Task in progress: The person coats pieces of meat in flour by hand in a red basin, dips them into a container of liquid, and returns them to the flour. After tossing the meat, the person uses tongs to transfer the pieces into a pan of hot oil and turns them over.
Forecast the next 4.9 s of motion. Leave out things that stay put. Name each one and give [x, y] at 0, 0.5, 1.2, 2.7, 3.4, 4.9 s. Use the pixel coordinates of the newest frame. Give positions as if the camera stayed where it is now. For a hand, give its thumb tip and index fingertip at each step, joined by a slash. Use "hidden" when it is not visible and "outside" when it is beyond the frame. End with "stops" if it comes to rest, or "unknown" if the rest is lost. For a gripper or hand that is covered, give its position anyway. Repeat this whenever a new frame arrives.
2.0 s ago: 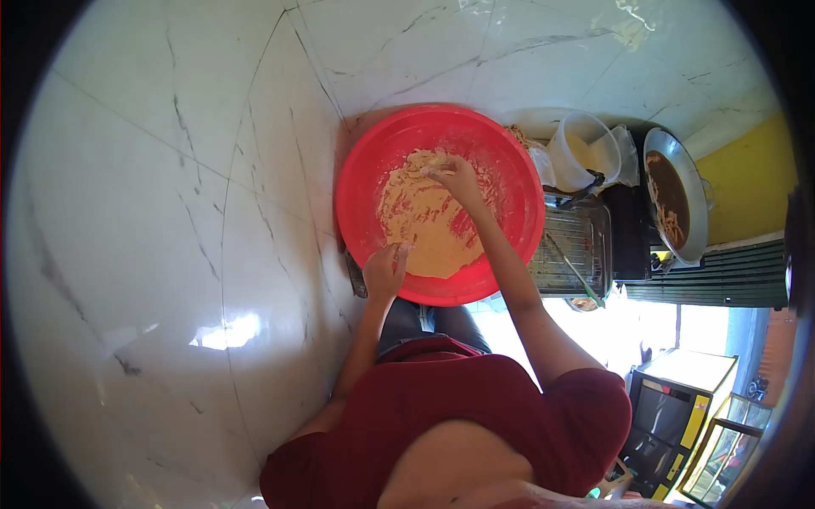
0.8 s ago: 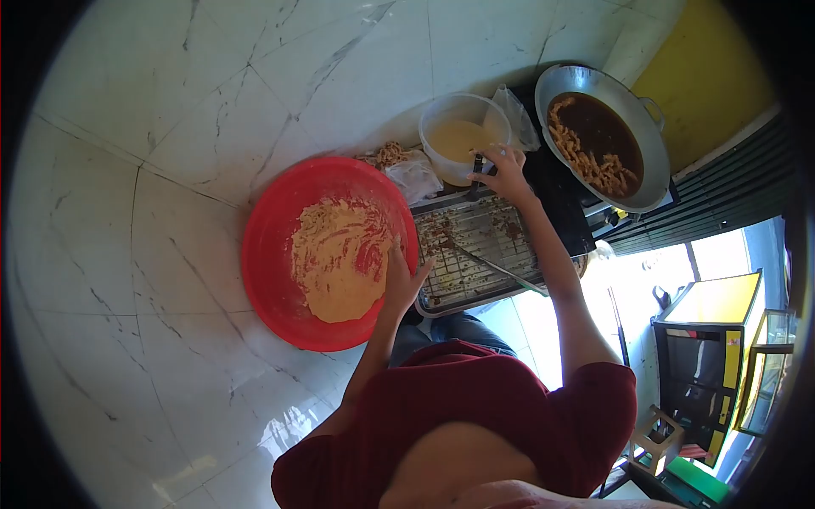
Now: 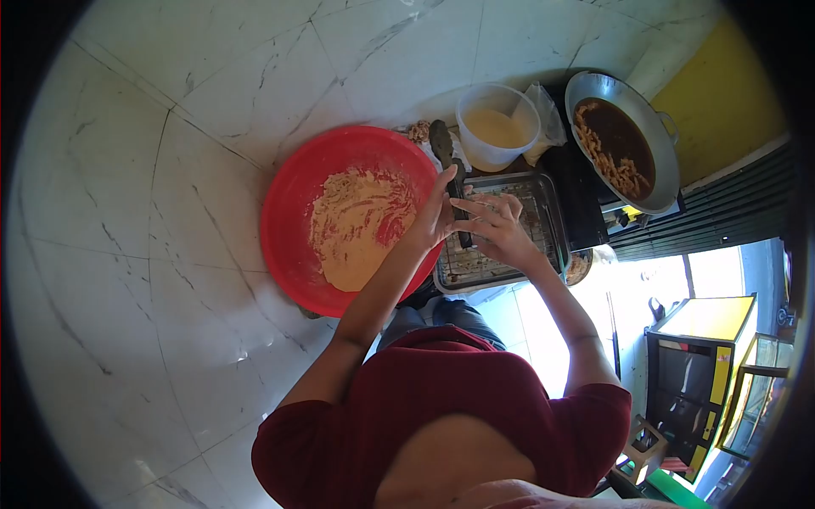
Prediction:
black tongs: [452, 182] [458, 185] [366, 184] [369, 194] [506, 120] [492, 130]
floured piece of meat: hidden hidden hidden [328, 182] [482, 99] [476, 123]
left hand: [446, 168]/[467, 183] [465, 184]/[467, 181] [326, 272]/[319, 267] [330, 270]/[329, 271] [434, 188]/[432, 180] [459, 156]/[454, 149]
right hand: [466, 243]/[458, 226] [465, 205]/[461, 202] [375, 201]/[376, 172] [384, 212]/[386, 195] [514, 135]/[524, 124] [492, 137]/[500, 129]

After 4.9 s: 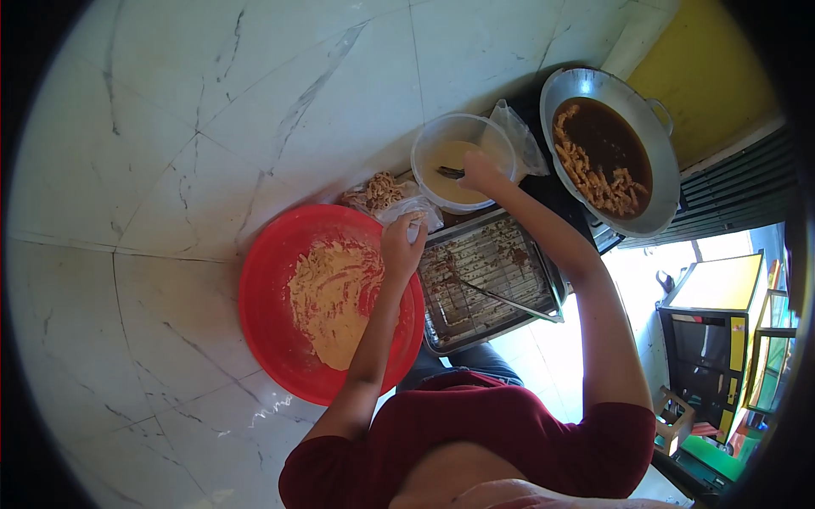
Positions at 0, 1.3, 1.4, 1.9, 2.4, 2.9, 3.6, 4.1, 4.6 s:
black tongs: [458, 173] [491, 196] [491, 200] [492, 202] [488, 202] [482, 203] [359, 343] [347, 347] [325, 275]
floured piece of meat: [438, 169] [461, 155] [463, 159] [465, 160] [461, 159] [457, 160] [350, 340] [350, 356] [350, 356]
left hand: [424, 225]/[417, 217] [424, 224]/[417, 217] [426, 224]/[418, 218] [423, 224]/[418, 218] [424, 225]/[419, 219] [422, 225]/[417, 218] [271, 372]/[275, 362] [286, 371]/[291, 365] [292, 370]/[295, 366]
right hand: [459, 183]/[468, 169] [497, 222]/[504, 205] [496, 225]/[502, 209] [497, 228]/[504, 212] [494, 228]/[501, 212] [488, 229]/[494, 216] [382, 352]/[372, 333] [367, 357]/[355, 339] [339, 290]/[333, 266]

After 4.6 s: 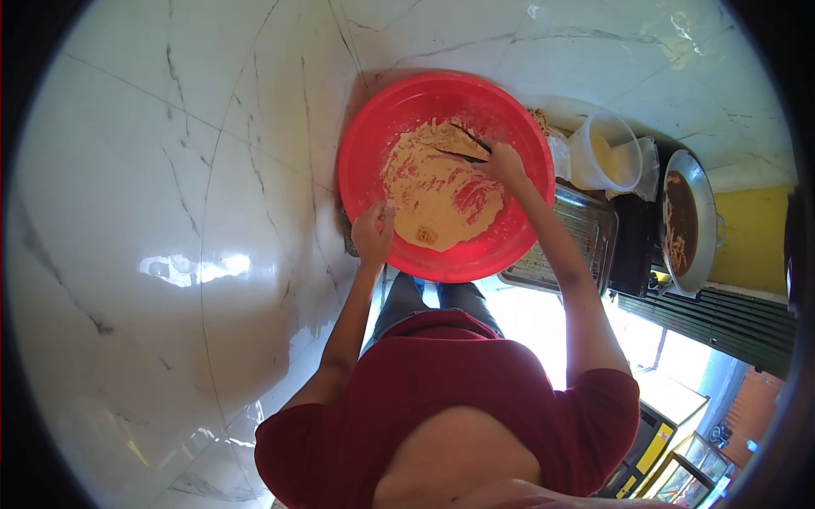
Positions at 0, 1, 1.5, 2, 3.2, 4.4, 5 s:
black tongs: [470, 146] [476, 157] [538, 158] [635, 166] [636, 172] [626, 177] [624, 176]
floured piece of meat: hidden [440, 139] [506, 117] [630, 133] [634, 136] [626, 140] [624, 140]
left hand: [390, 208]/[390, 206] [390, 204]/[392, 209] [407, 194]/[414, 200] [562, 162]/[559, 163] [583, 159]/[578, 157] stops
right hand: [475, 167]/[481, 145] [485, 175]/[489, 160] [546, 184]/[547, 166] [636, 186]/[642, 178] [637, 189]/[641, 183] [625, 194]/[631, 188] [622, 194]/[628, 188]

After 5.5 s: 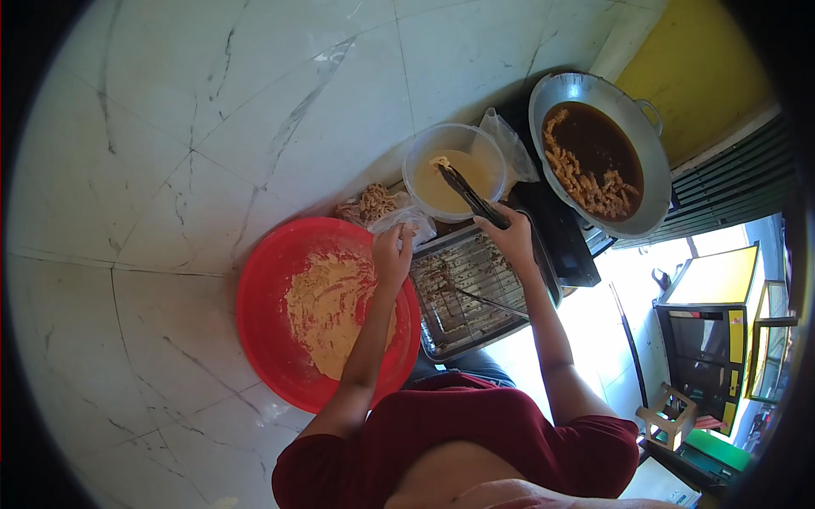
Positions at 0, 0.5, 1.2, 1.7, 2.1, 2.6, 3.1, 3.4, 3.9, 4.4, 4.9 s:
black tongs: [472, 196] [474, 202] [467, 208] [420, 262] [342, 348] [320, 361] [315, 284] [308, 285] [309, 285] [312, 306] [333, 320]
floured piece of meat: [439, 162] [441, 163] [439, 168] [384, 207] [330, 339] [321, 359] stops
floured piece of meat: hidden hidden hidden hidden hidden hidden hidden hidden [289, 297] [282, 313] [293, 328]
left hand: [410, 227]/[411, 232] [410, 226]/[411, 232] [408, 229]/[412, 230] [300, 343]/[314, 334] [272, 392]/[284, 381] [278, 389]/[291, 382] [279, 388]/[292, 385] [277, 389]/[290, 386] [278, 389]/[292, 387] [280, 388]/[293, 384] [277, 384]/[291, 378]
right hand: [480, 220]/[487, 204] [478, 227]/[489, 210] [473, 232]/[481, 217] [438, 275]/[433, 275] [362, 357]/[357, 343] [339, 368]/[332, 351] [330, 297]/[324, 272] [324, 294]/[315, 273] [322, 287]/[317, 278] [328, 315]/[322, 301] [352, 332]/[344, 313]

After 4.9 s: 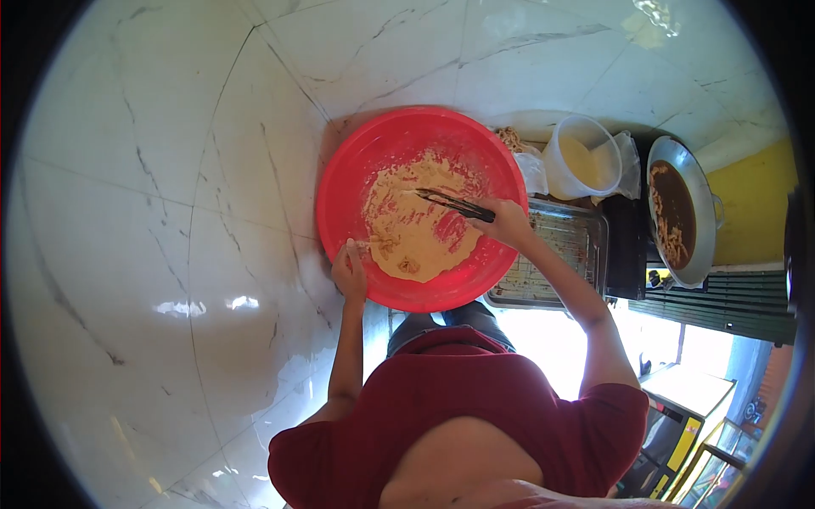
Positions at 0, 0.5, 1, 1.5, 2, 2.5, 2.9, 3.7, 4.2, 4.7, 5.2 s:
black tongs: [457, 204] [612, 166] [581, 162] [608, 168] [584, 158] [598, 171] [601, 188] [601, 189] [599, 188] stops
floured piece of meat: [410, 192] [570, 126] [559, 154] [571, 140] [559, 146] [565, 141] [571, 151] [572, 150] [569, 148] [569, 148] [574, 142]
left hand: [349, 242]/[361, 245] [456, 192]/[464, 201] [549, 168]/[543, 165] [545, 167]/[543, 169] [548, 166]/[545, 171] [548, 164]/[544, 171] [547, 165]/[542, 173] [547, 165]/[542, 174] [547, 165]/[542, 174] [547, 165]/[543, 174] [473, 168]/[484, 174]
right hand: [472, 223]/[471, 204] [619, 192]/[623, 171] [586, 176]/[591, 169] [614, 188]/[618, 175] [590, 170]/[592, 163] [601, 190]/[607, 177] [600, 207]/[608, 196] [600, 207]/[608, 197] [597, 206]/[605, 196] stops

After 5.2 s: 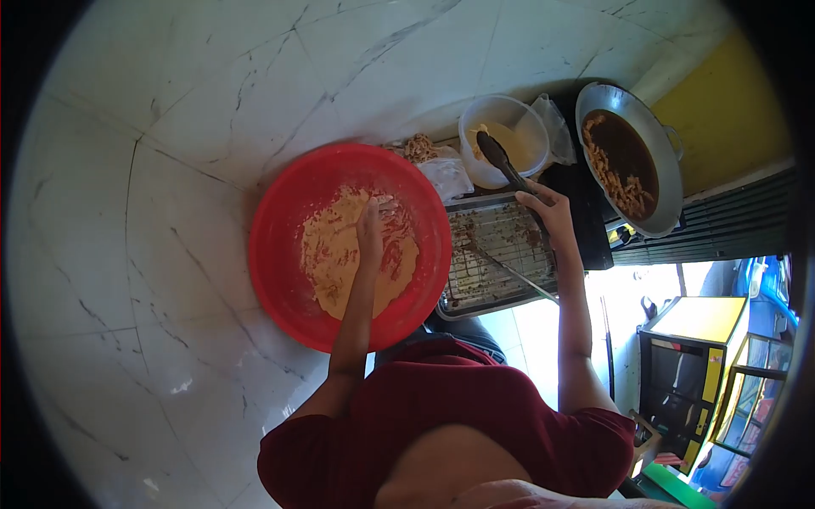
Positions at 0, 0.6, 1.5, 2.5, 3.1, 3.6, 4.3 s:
black tongs: [509, 172] [383, 281] [347, 227] [383, 214] [383, 212] [394, 203] [393, 233]
floured piece of meat: [480, 130] [362, 281] stops
left hand: [372, 201]/[388, 201] [287, 315]/[301, 310] [293, 313]/[304, 314] [325, 220]/[320, 212] [352, 206]/[340, 199] [367, 211]/[358, 205] [317, 305]/[312, 296]
right hand: [518, 195]/[520, 182] [402, 291]/[395, 272] [356, 244]/[361, 220] [390, 233]/[398, 211] [391, 233]/[401, 208] [401, 223]/[411, 195] [400, 248]/[414, 234]

